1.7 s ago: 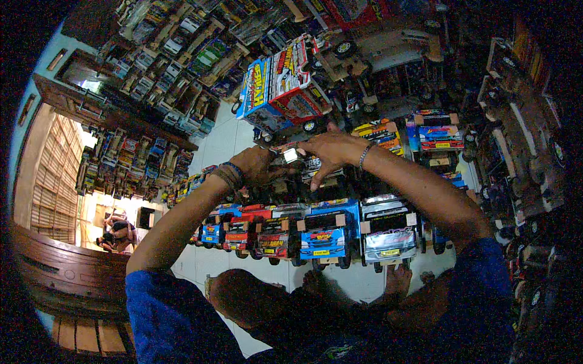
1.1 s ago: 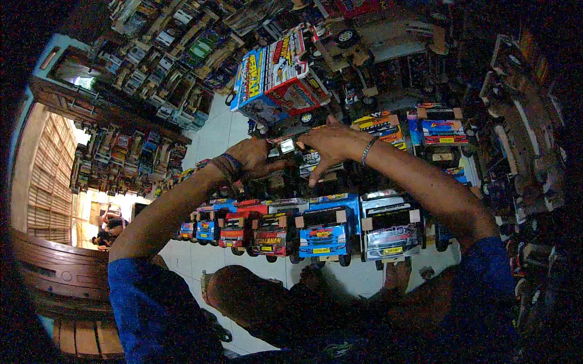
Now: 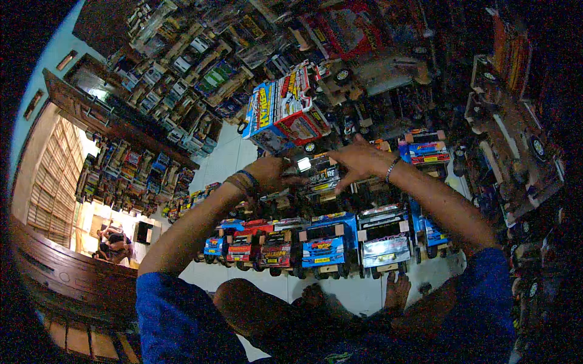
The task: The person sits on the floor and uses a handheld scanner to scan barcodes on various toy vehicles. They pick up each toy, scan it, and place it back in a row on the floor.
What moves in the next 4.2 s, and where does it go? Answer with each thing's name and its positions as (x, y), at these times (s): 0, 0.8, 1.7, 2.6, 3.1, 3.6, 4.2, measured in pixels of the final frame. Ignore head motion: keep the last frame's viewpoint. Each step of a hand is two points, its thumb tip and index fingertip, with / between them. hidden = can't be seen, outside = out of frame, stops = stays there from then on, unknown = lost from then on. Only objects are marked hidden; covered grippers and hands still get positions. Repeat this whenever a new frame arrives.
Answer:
metal staple-gun-like handheld tool: (298, 167) (312, 165) (320, 166) (223, 269) (234, 276) (231, 259) (231, 248)
left hand: (304, 183)/(295, 167) (319, 179)/(316, 172) (329, 180)/(309, 174) (229, 276)/(221, 270) (237, 284)/(230, 277) (236, 265)/(230, 253) (236, 256)/(230, 256)
right hand: (341, 198)/(329, 155) (337, 198)/(335, 164) (344, 197)/(339, 156) (366, 140)/(349, 127) (303, 184)/(291, 176) (257, 265)/(254, 225) (257, 267)/(263, 235)

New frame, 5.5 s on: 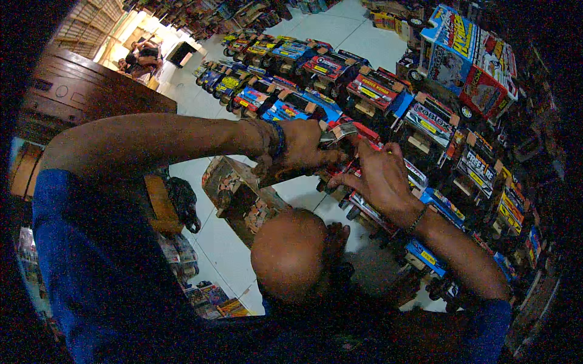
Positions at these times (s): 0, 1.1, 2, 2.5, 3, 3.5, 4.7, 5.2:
metal staple-gun-like handheld tool: (328, 142) (291, 127) (297, 124) (300, 122) (279, 95) (340, 67) (345, 64) (345, 60)
left hand: (338, 159)/(320, 154) (282, 142)/(281, 124) (295, 144)/(291, 132) (298, 144)/(285, 126) (275, 114)/(272, 96) (333, 83)/(323, 65) (342, 82)/(325, 65) (344, 78)/(334, 63)
right hand: (336, 182)/(351, 140) (310, 175)/(330, 113) (308, 178)/(326, 115) (308, 177)/(324, 117) (329, 147)/(345, 95) (357, 107)/(370, 66) (347, 105)/(363, 75) (376, 119)/(394, 83)

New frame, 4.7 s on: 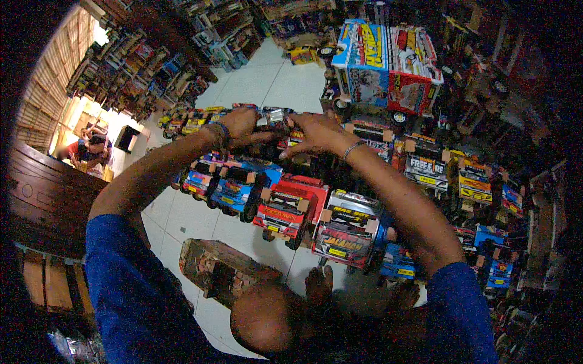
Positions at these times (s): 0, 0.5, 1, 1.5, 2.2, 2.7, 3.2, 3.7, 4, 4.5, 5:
metal staple-gun-like handheld tool: (271, 121) (269, 119) (296, 122) (289, 132) (288, 133) (239, 145) (195, 194) (191, 164) (197, 168) (210, 176) (215, 176)
left hand: (273, 140)/(254, 128) (272, 140)/(261, 124) (303, 143)/(283, 133) (310, 140)/(289, 138) (311, 138)/(285, 132) (257, 149)/(233, 153) (205, 195)/(190, 194) (197, 172)/(189, 169) (196, 182)/(194, 180) (198, 190)/(214, 176) (206, 192)/(207, 190)
right hand: (284, 161)/(292, 124) (315, 164)/(322, 121) (311, 170)/(321, 127) (307, 169)/(318, 133) (306, 170)/(313, 132) (326, 125)/(335, 101) (315, 78)/(323, 62) (297, 119)/(295, 99) (256, 211)/(261, 157) (245, 226)/(267, 167) (252, 222)/(266, 172)

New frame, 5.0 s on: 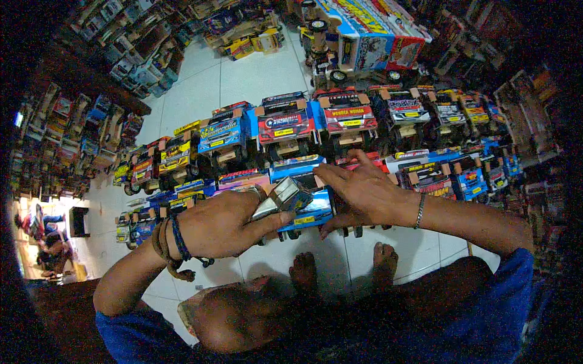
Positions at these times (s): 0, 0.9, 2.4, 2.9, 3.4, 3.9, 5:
metal staple-gun-like handheld tool: (278, 199) (277, 200) (282, 202) (286, 197) (244, 220) (253, 208) (241, 203)
left hand: (290, 223)/(265, 223) (301, 215)/(266, 218) (309, 212)/(280, 213) (313, 212)/(279, 223) (254, 239)/(234, 212) (262, 227)/(243, 206) (253, 221)/(239, 209)
right hand: (328, 230)/(318, 168) (320, 231)/(316, 180) (317, 223)/(316, 182) (324, 227)/(314, 177) (309, 239)/(277, 170) (290, 243)/(265, 177) (288, 243)/(264, 182)

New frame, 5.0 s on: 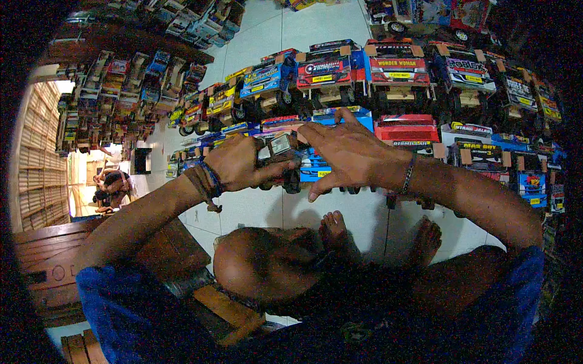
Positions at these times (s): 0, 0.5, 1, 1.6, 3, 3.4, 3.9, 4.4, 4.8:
metal staple-gun-like handheld tool: (276, 148) (280, 146) (256, 107) (274, 71) (275, 64) (273, 62) (272, 63) (275, 61) (269, 60)
left hand: (284, 168)/(275, 155) (290, 168)/(269, 152) (253, 125)/(238, 108) (280, 88)/(272, 68) (281, 83)/(268, 68) (284, 80)/(251, 75) (283, 80)/(248, 77) (284, 81)/(252, 75) (275, 78)/(253, 65)
right hand: (316, 197)/(302, 130) (316, 199)/(302, 126) (318, 130)/(303, 63) (310, 104)/(307, 61) (305, 106)/(298, 68) (305, 109)/(296, 68) (304, 108)/(296, 67) (303, 109)/(296, 66) (337, 99)/(331, 41)

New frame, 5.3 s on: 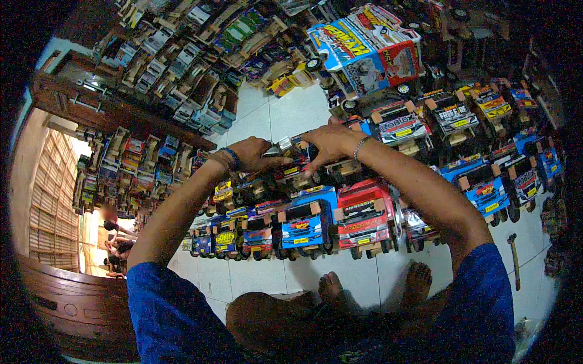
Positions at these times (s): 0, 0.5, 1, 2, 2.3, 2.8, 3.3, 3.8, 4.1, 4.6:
metal staple-gun-like handheld tool: (280, 147) (276, 154) (273, 158) (277, 158) (275, 158) (280, 155) (225, 181) (243, 163) stops
left hand: (290, 164)/(265, 161) (295, 159)/(269, 169) (290, 160)/(276, 164) (290, 156)/(272, 171) (292, 154)/(277, 167) (297, 156)/(285, 158) (236, 189)/(220, 192) (249, 178)/(236, 178) (251, 174)/(238, 177) (251, 172)/(233, 178)
right hand: (311, 180)/(305, 143) (308, 182)/(305, 148) (305, 182)/(306, 150) (304, 182)/(302, 151) (305, 182)/(301, 148) (307, 180)/(304, 146) (300, 176)/(294, 131) (269, 187)/(270, 150) (267, 190)/(269, 155) (265, 193)/(267, 161)

